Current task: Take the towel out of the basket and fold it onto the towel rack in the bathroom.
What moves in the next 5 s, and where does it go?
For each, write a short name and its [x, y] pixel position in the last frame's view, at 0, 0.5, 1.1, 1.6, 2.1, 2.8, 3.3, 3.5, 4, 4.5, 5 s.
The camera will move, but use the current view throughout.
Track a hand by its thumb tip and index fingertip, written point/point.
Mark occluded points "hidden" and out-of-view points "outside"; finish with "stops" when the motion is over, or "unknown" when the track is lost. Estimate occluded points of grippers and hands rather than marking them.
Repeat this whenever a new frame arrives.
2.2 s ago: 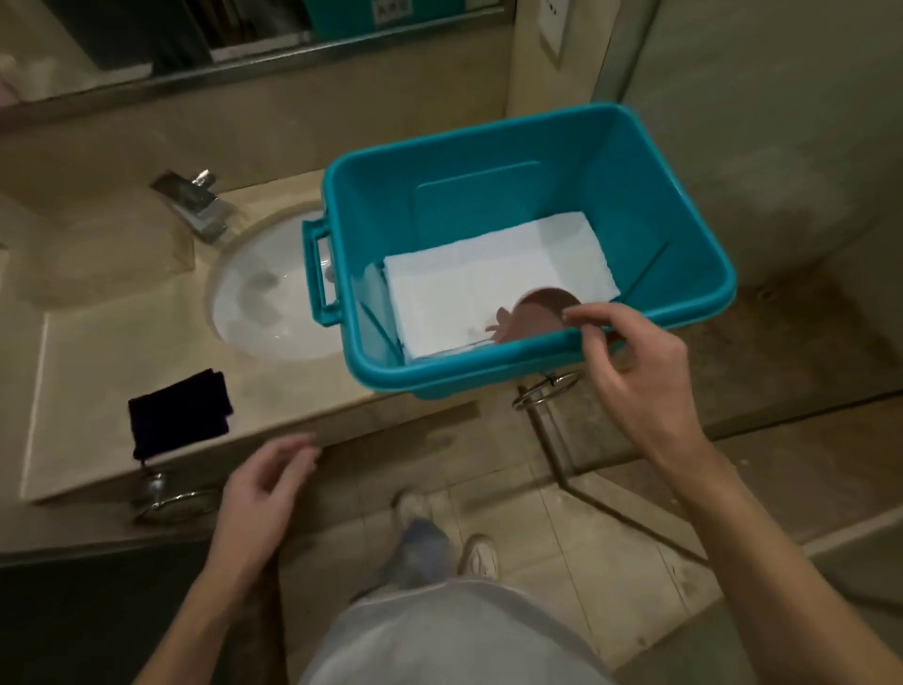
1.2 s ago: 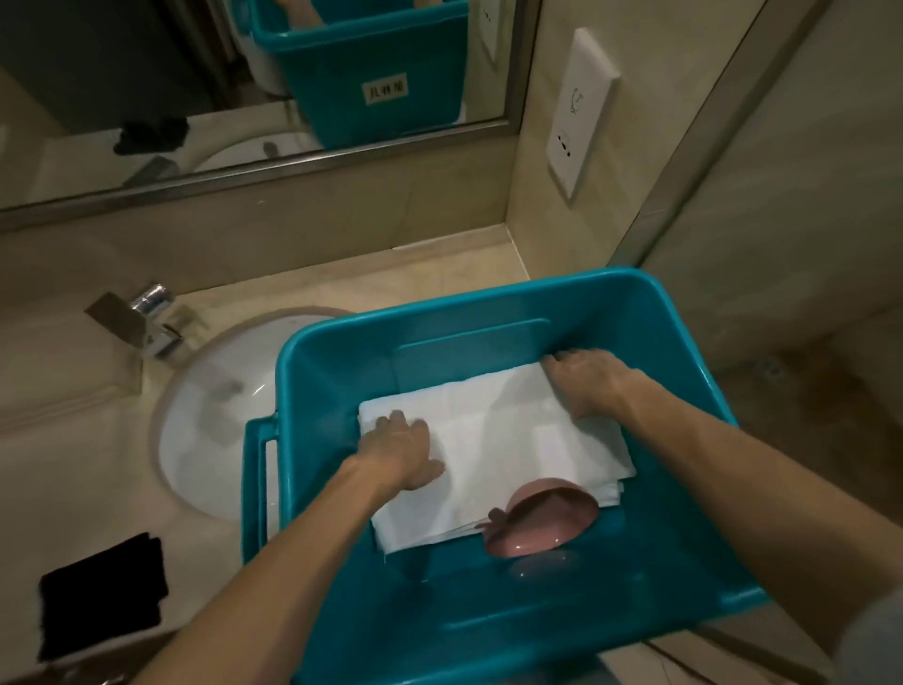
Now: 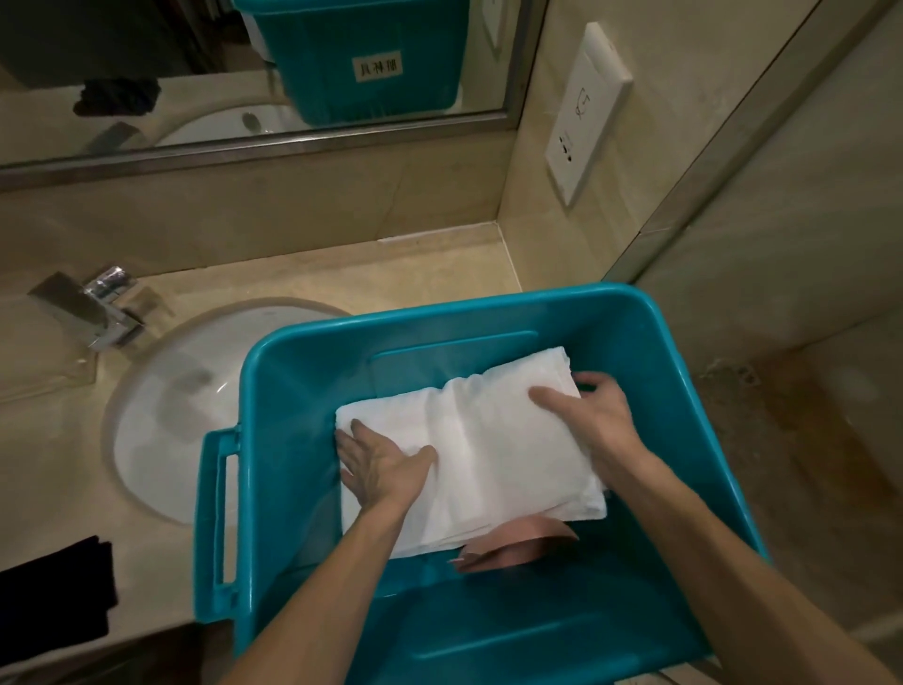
folded white towel: [473, 452] [474, 448] [505, 453] [508, 436] outside hidden hidden hidden hidden hidden hidden
left hand: [428, 451]/[347, 424] [405, 430]/[353, 423] [425, 426]/[401, 437] [396, 402]/[358, 386] [28, 288]/[16, 188] unknown
right hand: [531, 394]/[568, 383] [545, 398]/[551, 363] [571, 405]/[586, 383] [624, 403]/[635, 368] unknown

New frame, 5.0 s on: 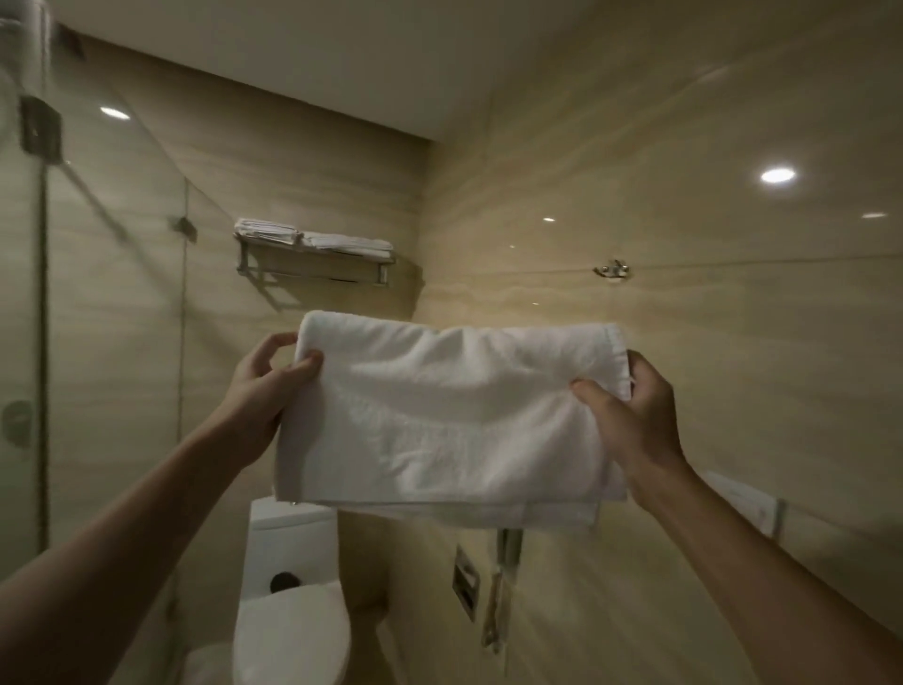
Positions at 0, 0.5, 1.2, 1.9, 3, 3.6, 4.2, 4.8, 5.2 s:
folded white towel: [451, 418] [370, 323] [384, 286] [358, 261] [358, 218] [350, 234] [349, 242] [349, 253] hidden
left hand: [324, 355]/[315, 339] [287, 291]/[281, 280] [319, 255]/[311, 244] [306, 231]/[301, 222] [316, 190]/[314, 184] [318, 212]/[316, 213] [326, 239]/[322, 236] [308, 341]/[300, 333] [290, 445]/[280, 442]
right hand: [578, 379]/[587, 366] [444, 306]/[446, 298] [426, 281]/[428, 278] [398, 254]/[400, 249] [393, 208]/[395, 202] [385, 225]/[386, 227] [363, 241]/[370, 234] [353, 345]/[356, 336] [352, 431]/[351, 422]

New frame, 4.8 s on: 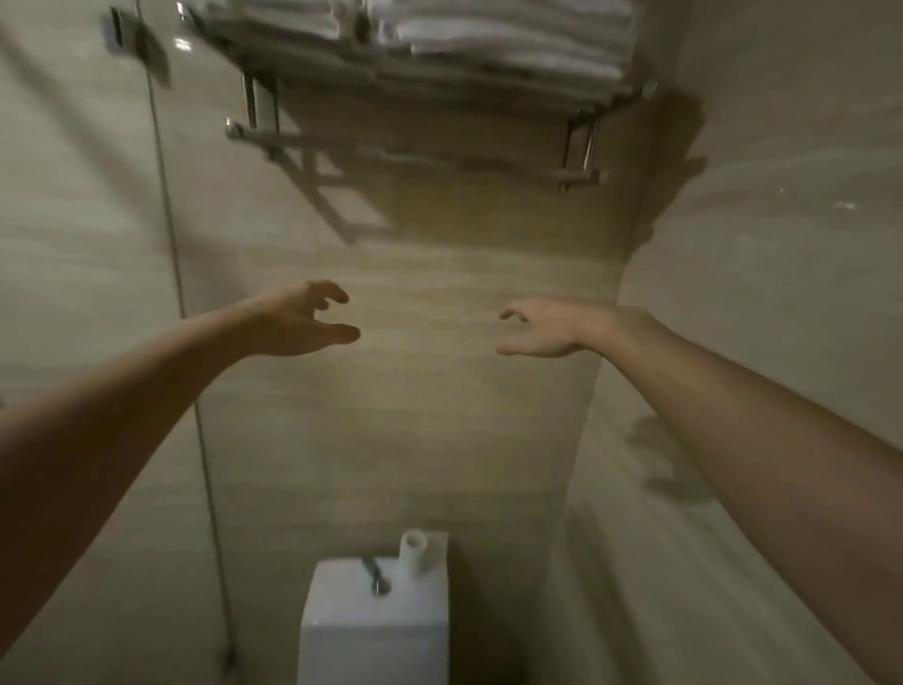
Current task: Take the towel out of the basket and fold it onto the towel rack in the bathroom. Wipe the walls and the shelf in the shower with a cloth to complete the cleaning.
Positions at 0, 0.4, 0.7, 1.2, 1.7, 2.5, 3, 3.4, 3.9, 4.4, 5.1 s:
left hand: [361, 334]/[349, 300] [300, 648]/[286, 612] outside unknown
right hand: [494, 343]/[503, 310] [479, 589]/[479, 535] outside outside unknown

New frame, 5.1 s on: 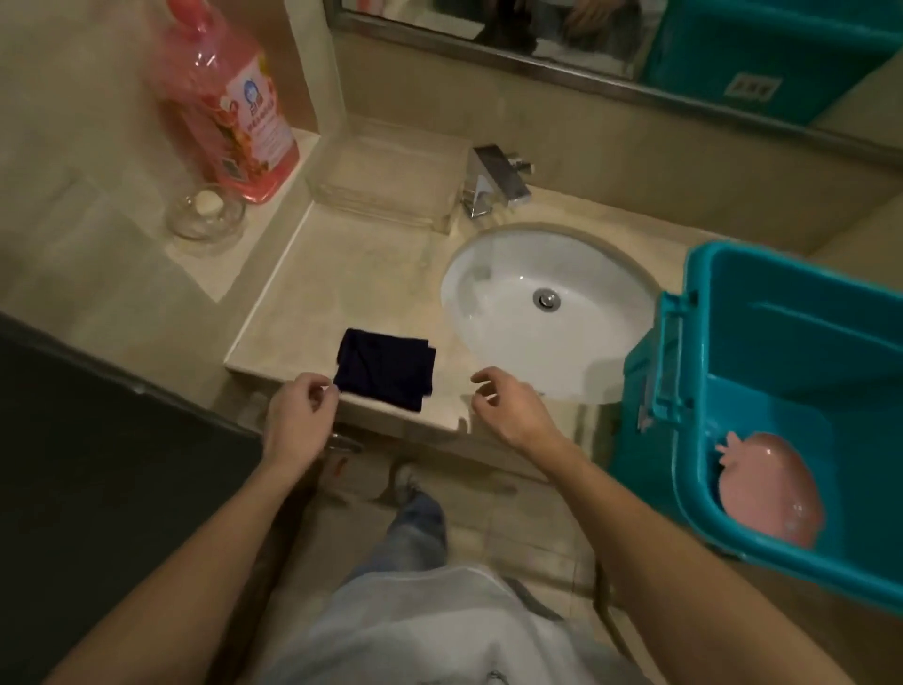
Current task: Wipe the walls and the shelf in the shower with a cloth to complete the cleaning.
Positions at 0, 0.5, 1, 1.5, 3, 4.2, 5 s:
dark navy cloth: [385, 369] [383, 368] [384, 369] [429, 382] outside outside outside
left hand: [335, 388]/[330, 386] [353, 360]/[335, 357] [336, 368]/[331, 370] [421, 363]/[417, 366] outside outside outside
right hand: [474, 395]/[473, 379] [402, 353]/[409, 334] [415, 351]/[416, 343] [450, 370]/[449, 347] outside outside outside

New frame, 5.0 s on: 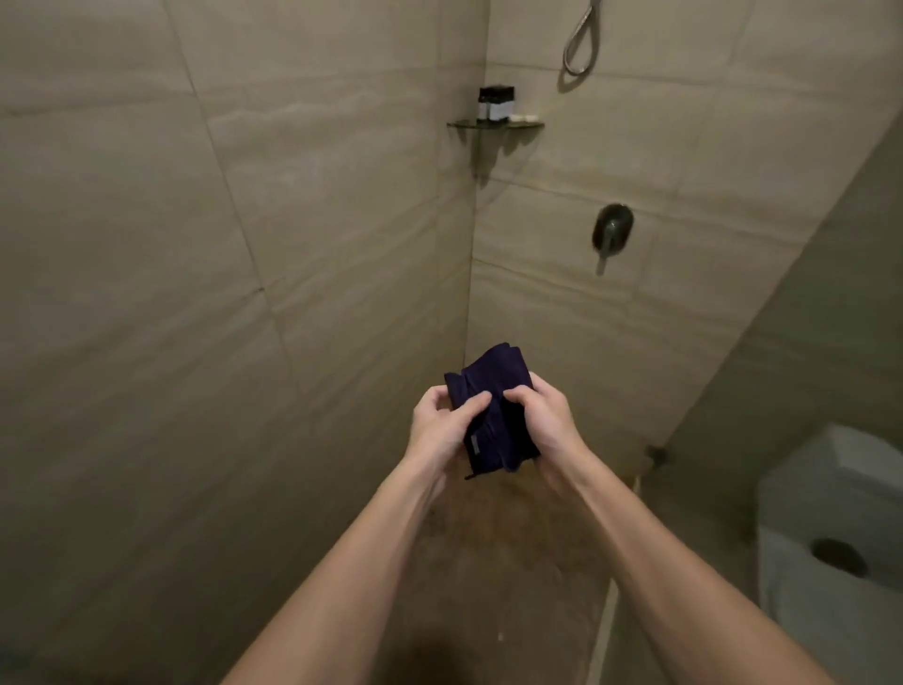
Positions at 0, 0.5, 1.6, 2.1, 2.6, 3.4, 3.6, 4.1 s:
dark navy cloth: [494, 408] [464, 279] [460, 123] [478, 19] outside outside outside outside
left hand: [490, 393]/[471, 392] [455, 268]/[439, 253] [449, 99]/[452, 102] [457, 1]/outside outside outside outside outside
right hand: [508, 399]/[490, 382] [479, 267]/[462, 249] [462, 125]/[461, 109] [483, 17]/[483, 2] outside outside outside outside

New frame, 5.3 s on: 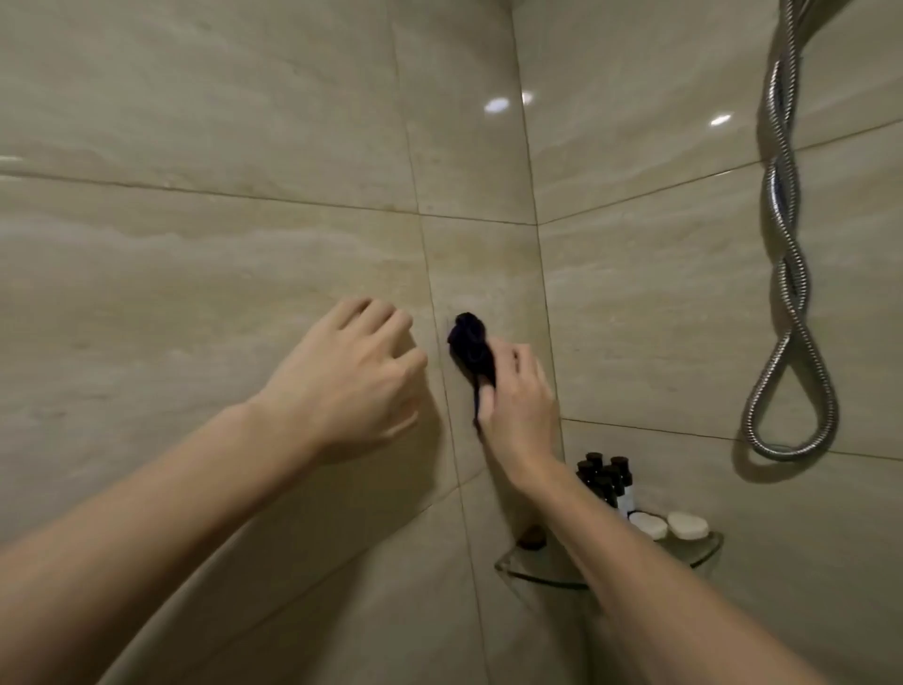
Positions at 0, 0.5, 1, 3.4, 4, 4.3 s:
dark navy cloth: [473, 353] [541, 395] [415, 522] [528, 494] [393, 643] outside
left hand: [415, 405]/[387, 366] [499, 391]/[479, 357] [456, 476]/[428, 453] [507, 461]/[495, 453] [347, 617]/[342, 628] outside
right hand: [488, 381]/[488, 340] [544, 406]/[556, 378] [421, 540]/[422, 493] [487, 476]/[533, 488] [381, 677]/[409, 624] outside

